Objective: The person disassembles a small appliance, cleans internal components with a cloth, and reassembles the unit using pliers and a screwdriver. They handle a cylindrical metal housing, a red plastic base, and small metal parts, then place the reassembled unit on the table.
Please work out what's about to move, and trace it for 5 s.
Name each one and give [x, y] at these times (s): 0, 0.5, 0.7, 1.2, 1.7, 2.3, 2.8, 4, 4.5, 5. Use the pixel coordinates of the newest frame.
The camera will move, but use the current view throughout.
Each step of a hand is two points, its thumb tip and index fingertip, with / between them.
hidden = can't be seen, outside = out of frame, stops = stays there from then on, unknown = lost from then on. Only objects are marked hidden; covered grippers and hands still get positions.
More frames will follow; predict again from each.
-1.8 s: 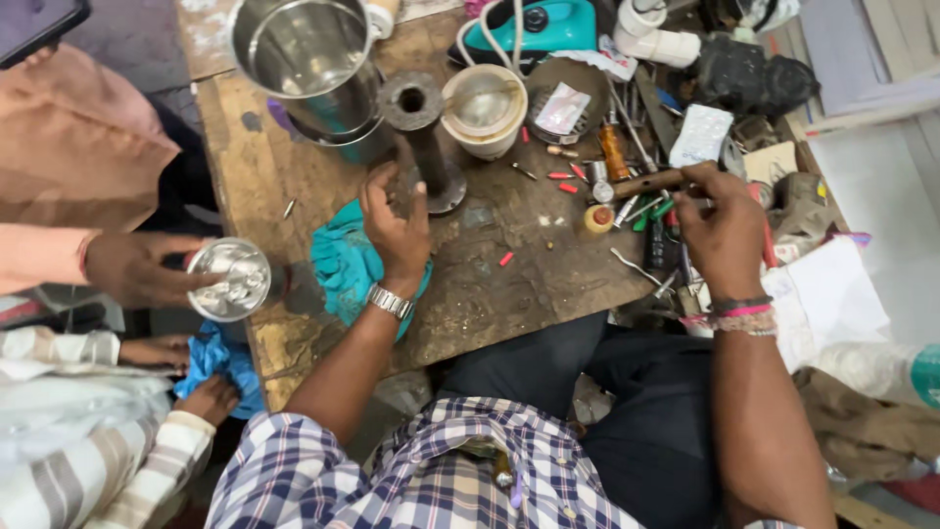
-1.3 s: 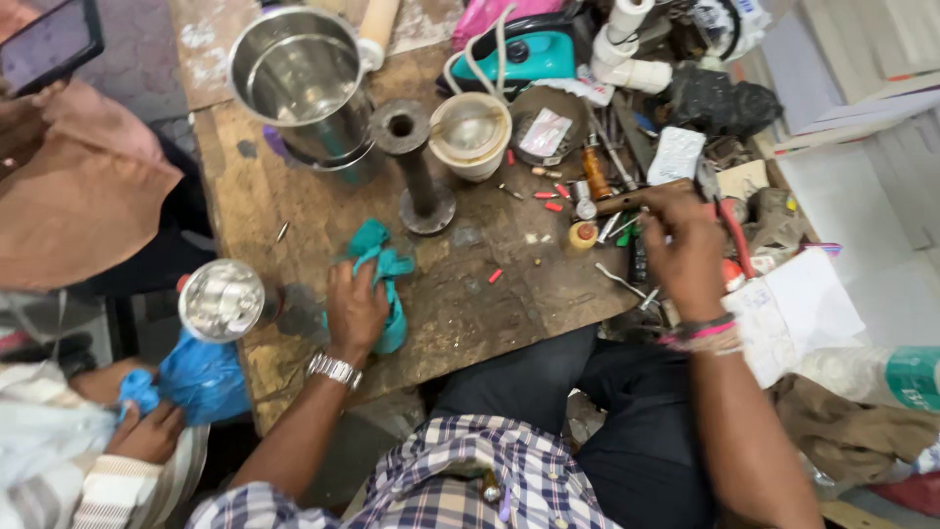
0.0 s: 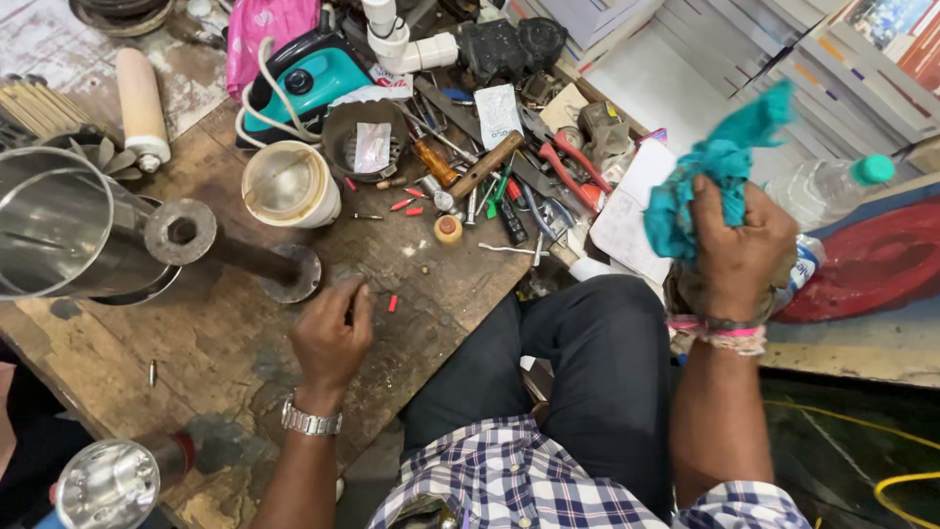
teal cloth: [705, 179] [665, 253] stops
small oil bottle with red cap: [448, 229] [448, 229] [446, 230] [497, 212] [493, 211] [493, 211] hidden hidden hidden hidden
white grinder jar with steel interior: [292, 188] [292, 188] [292, 188] [292, 188] [291, 167] [405, 241] [423, 236] [506, 170] [490, 227] [490, 212]
translucent dome lid: [284, 182] [284, 182] [284, 182] [284, 182] [288, 160] hidden hidden [353, 266] [341, 300] [341, 300]
left hand: [363, 287]/[358, 276] [445, 265]/[412, 223] [460, 249]/[428, 214] [500, 233]/[485, 207] [347, 179]/[267, 125] [365, 229]/[382, 204] [371, 228]/[397, 202] [320, 266]/[318, 258] [485, 294]/[457, 232] [487, 267]/[465, 240]
right hand: [695, 189]/[701, 199] [564, 184]/[570, 161] [533, 191]/[536, 180] [539, 192]/[541, 183] [526, 185]/[529, 177] [418, 260]/[438, 184] [436, 252]/[450, 187] [579, 148]/[535, 137] [511, 180]/[471, 177] [509, 189]/[474, 190]

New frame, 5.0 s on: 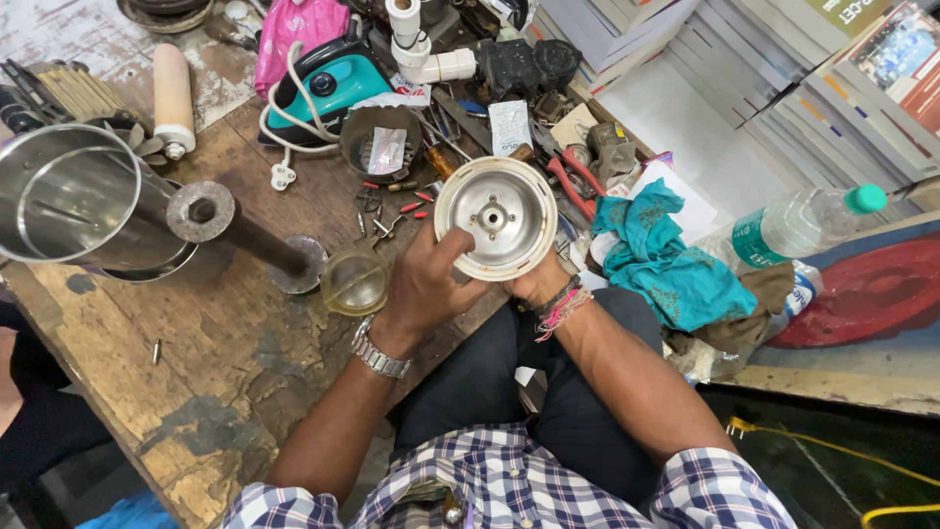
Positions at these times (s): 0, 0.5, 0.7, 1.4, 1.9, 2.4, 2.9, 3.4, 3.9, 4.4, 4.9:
white grinder jar with steel interior: [495, 219] [476, 199] [474, 198] [488, 231] [477, 212] [417, 204] [419, 193] [420, 191] [400, 183] [101, 156] [330, 186]
left hand: [489, 272]/[469, 244] [492, 255]/[460, 217] [487, 255]/[452, 226] [475, 261]/[465, 236] [496, 268]/[467, 223] [363, 200]/[394, 184] [365, 182]/[394, 165] [363, 182]/[390, 165] [384, 207]/[375, 190] [194, 198]/[147, 194] [363, 210]/[345, 204]
right hand: [516, 200]/[482, 199] [504, 200]/[468, 210] [504, 199]/[467, 209] [534, 182]/[496, 185] [538, 179]/[503, 172] [445, 252]/[453, 209] [453, 249]/[472, 204] [458, 248]/[472, 199] [470, 235]/[481, 180] [461, 249]/[460, 200] [460, 251]/[456, 206]

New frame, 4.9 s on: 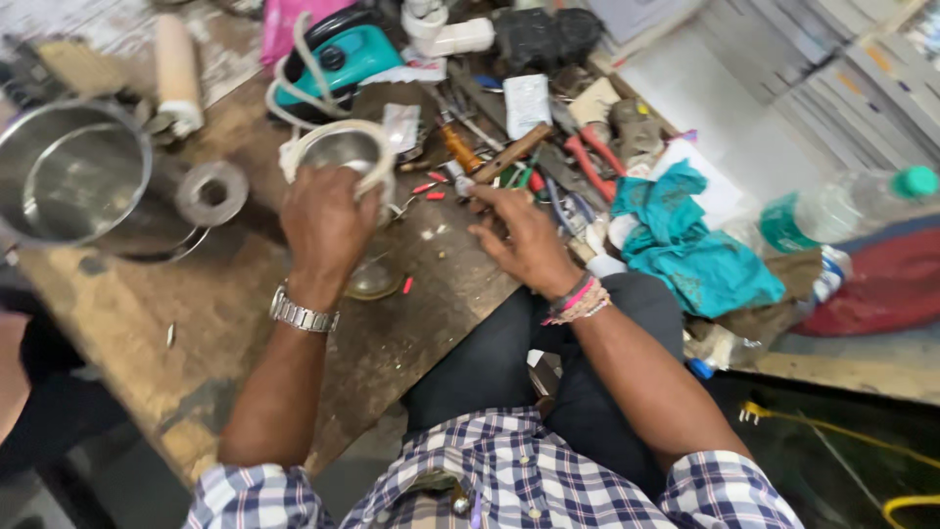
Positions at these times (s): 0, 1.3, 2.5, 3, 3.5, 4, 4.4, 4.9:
white grinder jar with steel interior: [341, 165] [317, 161] stops
translucent dome lid: [373, 275] [345, 194] hidden [336, 160] [319, 163] [324, 159] [319, 150] [319, 150]
left hand: [375, 189]/[356, 183] [389, 223]/[363, 150] [431, 252]/[421, 200] [388, 166]/[318, 140] [358, 169]/[318, 156] [352, 164]/[310, 137] [380, 180]/[316, 132] [360, 184]/[302, 129]
right hand: [474, 232]/[471, 186] [457, 271]/[438, 244] [469, 287]/[453, 262] [469, 285]/[450, 263] [469, 289]/[449, 267] [470, 295]/[448, 271] [482, 256]/[467, 236] [520, 231]/[529, 182]

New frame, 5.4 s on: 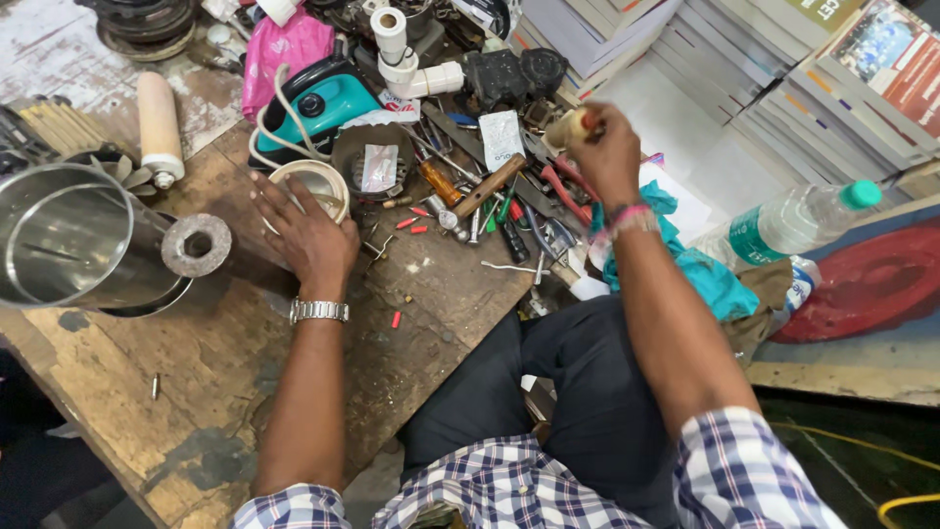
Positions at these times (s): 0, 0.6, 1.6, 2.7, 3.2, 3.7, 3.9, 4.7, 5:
white grinder jar with steel interior: [307, 197] [307, 197] [307, 197] [419, 255] [420, 259] [420, 259] [420, 259] [416, 254] [310, 198]
translucent dome lid: [305, 193] [305, 193] [305, 193] [420, 252] [416, 258] [415, 254] [388, 238] [415, 253] [309, 192]
small bent metal blade: [379, 248] [379, 248] [379, 248] [466, 190] [466, 207] [460, 218] [464, 222] hidden hidden
left hand: [347, 221]/[286, 176] [330, 216]/[286, 166] [412, 254]/[405, 251] [452, 290]/[420, 225] [427, 302]/[423, 235] [434, 287]/[412, 235] [408, 266]/[374, 214] [443, 284]/[401, 223] [362, 211]/[287, 173]
right hand: [565, 143]/[583, 120] [577, 125]/[629, 59] [467, 234]/[453, 190] [488, 189]/[486, 182] [480, 200]/[481, 192] [474, 215]/[476, 200] [476, 222]/[474, 208] [480, 217]/[477, 195] [483, 217]/[478, 196]

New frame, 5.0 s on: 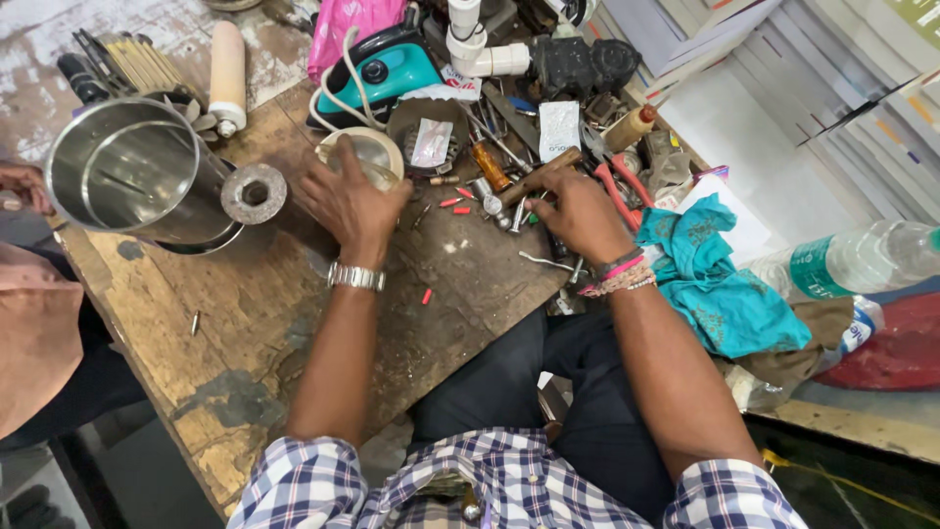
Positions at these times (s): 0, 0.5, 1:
white grinder jar with steel interior: [361, 165] [346, 139] [346, 139]
translucent dome lid: [361, 159] [346, 130] [346, 130]
left hand: [409, 184]/[343, 137] [419, 183]/[382, 158] [434, 223]/[428, 205]

